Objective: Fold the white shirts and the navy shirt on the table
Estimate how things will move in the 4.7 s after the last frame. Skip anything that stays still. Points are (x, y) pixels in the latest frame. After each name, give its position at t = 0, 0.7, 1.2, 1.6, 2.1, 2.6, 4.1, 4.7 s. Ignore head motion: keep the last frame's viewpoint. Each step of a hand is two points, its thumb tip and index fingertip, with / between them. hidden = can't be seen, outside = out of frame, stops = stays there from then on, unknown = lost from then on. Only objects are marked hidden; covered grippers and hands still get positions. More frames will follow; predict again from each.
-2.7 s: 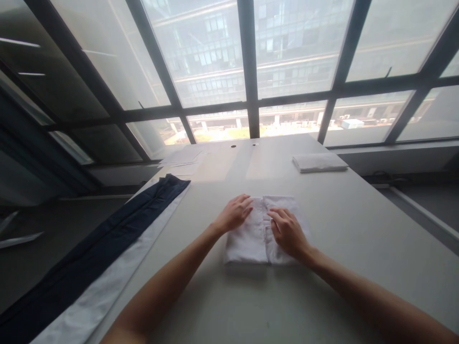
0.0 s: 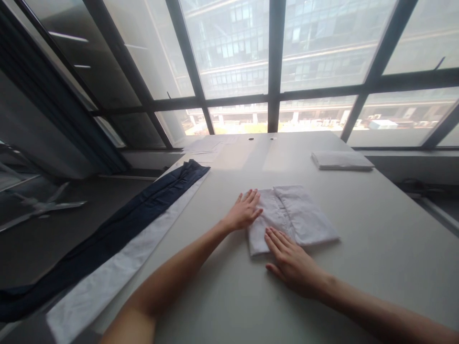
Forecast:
folded white shirt: (288, 220) (286, 218) (284, 221) (282, 221) (283, 216) (273, 220) (259, 222) (257, 218)
left hand: (261, 212)/(261, 198) (282, 215)/(275, 198) (276, 205)/(269, 192) (276, 208)/(271, 193) (279, 212)/(275, 196) (274, 205)/(274, 192) (246, 210)/(247, 196) (257, 239)/(262, 217)
right hand: (270, 266)/(262, 237) (279, 244)/(269, 234) (314, 204)/(318, 210) (308, 208)/(307, 207) (298, 197)/(293, 191) (277, 195)/(273, 188) (264, 202)/(262, 194) (261, 228)/(257, 211)

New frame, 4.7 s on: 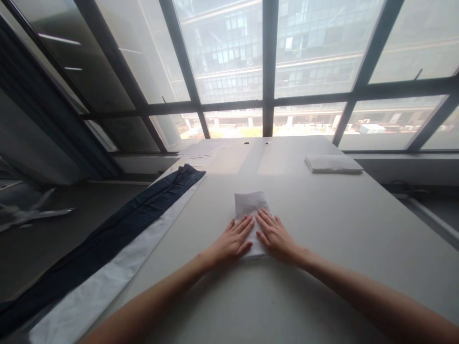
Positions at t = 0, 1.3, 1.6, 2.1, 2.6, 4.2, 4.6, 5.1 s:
folded white shirt: (254, 222) (257, 220) (256, 221) (257, 224) (277, 219) (273, 218) (273, 221) (273, 222)
left hand: (254, 243)/(258, 221) (244, 254)/(260, 241) (243, 257)/(260, 251) (261, 210)/(266, 199) (263, 211)/(263, 200) (263, 208)/(267, 199) (241, 209)/(239, 205) (250, 213)/(249, 214)
right hand: (257, 231)/(254, 214) (281, 244)/(280, 250) (282, 245)/(280, 251) (267, 255)/(257, 239) (299, 207)/(294, 218) (275, 224)/(278, 209) (320, 224)/(313, 224) (302, 235)/(308, 233)

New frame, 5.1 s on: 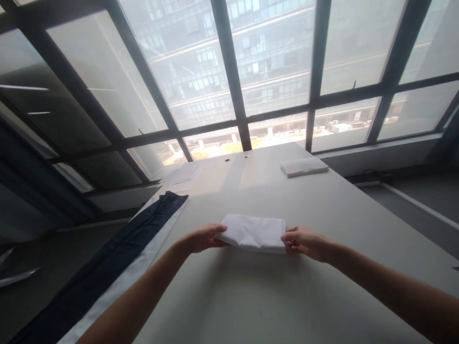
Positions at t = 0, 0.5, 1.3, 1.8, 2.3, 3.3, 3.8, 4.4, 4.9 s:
folded white shirt: (254, 233) (267, 216) (302, 153) (304, 162) stops
left hand: (229, 230)/(231, 231) (240, 216)/(245, 218) (289, 158)/(287, 157) (287, 159)/(283, 157) (299, 162)/(292, 158) (258, 205)/(255, 198) (261, 219)/(259, 210) (262, 220)/(260, 212) (197, 197)/(199, 195)
right hand: (279, 240)/(284, 237) (296, 215)/(293, 212) (323, 153)/(322, 148) (320, 155)/(320, 152) (308, 159)/(311, 156) (278, 192)/(279, 187) (267, 211)/(267, 203) stops

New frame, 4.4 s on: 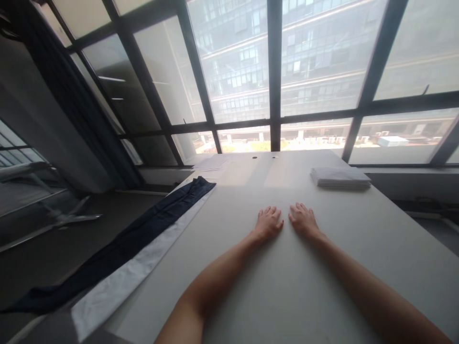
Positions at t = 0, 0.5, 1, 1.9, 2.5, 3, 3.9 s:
navy button-up shirt: (140, 232) (140, 232) (131, 235) (181, 223) (224, 222) (228, 224) (236, 223)
left hand: (284, 221)/(282, 213) (226, 185)/(228, 183) (190, 210)/(189, 207) (246, 199)/(249, 199) (266, 216)/(266, 207) (274, 224)/(276, 208) (277, 223)/(278, 209)

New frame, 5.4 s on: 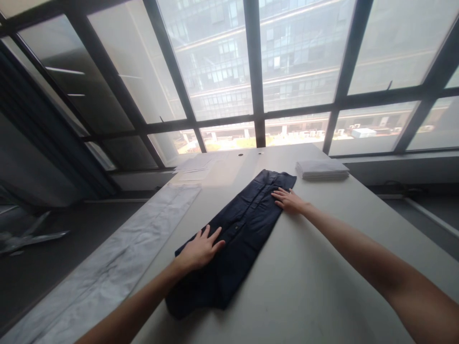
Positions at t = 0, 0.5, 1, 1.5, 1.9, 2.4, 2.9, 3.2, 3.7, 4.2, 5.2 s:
navy button-up shirt: (233, 235) (247, 241) (255, 241) (257, 241) (267, 241) stops
left hand: (222, 242)/(220, 229) (245, 231)/(247, 216) (252, 216)/(248, 205) (252, 217)/(250, 207) (252, 217)/(250, 207) (252, 218)/(251, 206) (252, 218)/(253, 208) (252, 218)/(253, 209) (253, 217)/(254, 208) (252, 216)/(254, 208) (252, 216)/(250, 205)
right hand: (276, 202)/(271, 196) (253, 221)/(261, 207) (255, 212)/(256, 204) (278, 199)/(274, 189) (305, 201)/(302, 197) (280, 211)/(283, 201) (280, 212)/(277, 201) (288, 211)/(282, 210) (325, 209)/(318, 208) (316, 216)/(313, 202) (311, 218)/(311, 209)

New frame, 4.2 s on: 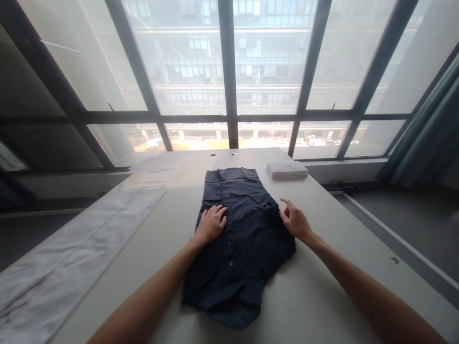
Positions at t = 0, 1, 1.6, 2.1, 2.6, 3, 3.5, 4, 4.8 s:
navy button-up shirt: (240, 237) (242, 237) (248, 242) (247, 242) (237, 238) stops
right hand: (283, 211)/(281, 198) (280, 213)/(280, 205) (279, 229)/(279, 223) (276, 223)/(272, 218) (274, 230)/(269, 219) (274, 230)/(270, 220) (273, 230)/(269, 220) (274, 231)/(269, 220) (280, 216)/(274, 208)

